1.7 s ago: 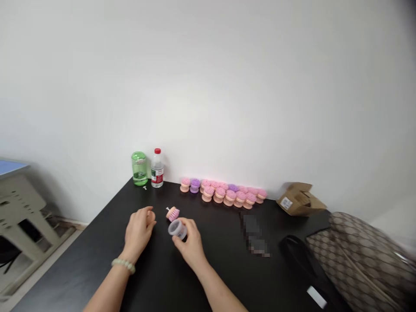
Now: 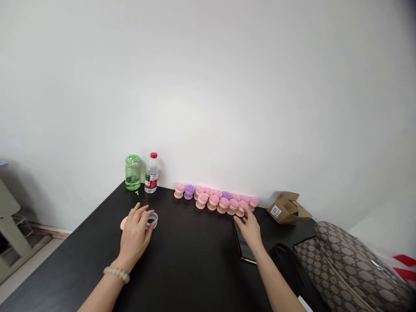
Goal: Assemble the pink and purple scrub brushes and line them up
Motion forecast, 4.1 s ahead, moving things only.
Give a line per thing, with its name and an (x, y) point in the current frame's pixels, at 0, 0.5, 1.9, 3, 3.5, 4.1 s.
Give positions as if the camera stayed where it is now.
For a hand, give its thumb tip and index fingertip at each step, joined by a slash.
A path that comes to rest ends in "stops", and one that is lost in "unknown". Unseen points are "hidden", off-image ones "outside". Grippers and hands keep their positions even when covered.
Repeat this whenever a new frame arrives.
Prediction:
pink scrub brush with clear body: (242, 208) (242, 207) (187, 249) (182, 246) (182, 250) (190, 264)
black smartphone: (244, 242) (244, 242) (244, 242) (245, 239) (254, 258) (278, 303)
left hand: (153, 219)/(155, 213) (162, 234)/(168, 232) (185, 260)/(183, 247) (177, 235)/(177, 249) (178, 239)/(177, 253) (186, 257)/(185, 259)
right hand: (236, 215)/(239, 207) (240, 201)/(243, 198) (186, 251)/(189, 235) (238, 244)/(260, 238) (253, 267)/(270, 257) (207, 310)/(216, 266)

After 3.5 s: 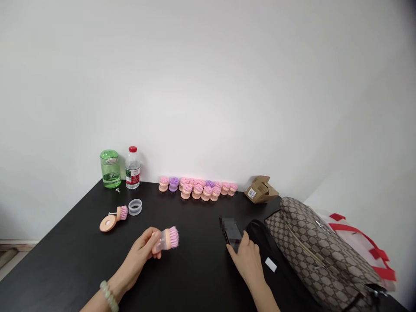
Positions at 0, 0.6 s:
pink scrub brush with clear body: (166, 239) (173, 251)
black smartphone: (233, 235) (249, 266)
left hand: (161, 229)/(162, 243) (170, 245)/(170, 247)
right hand: (232, 242)/(245, 232) (192, 287)/(199, 248)

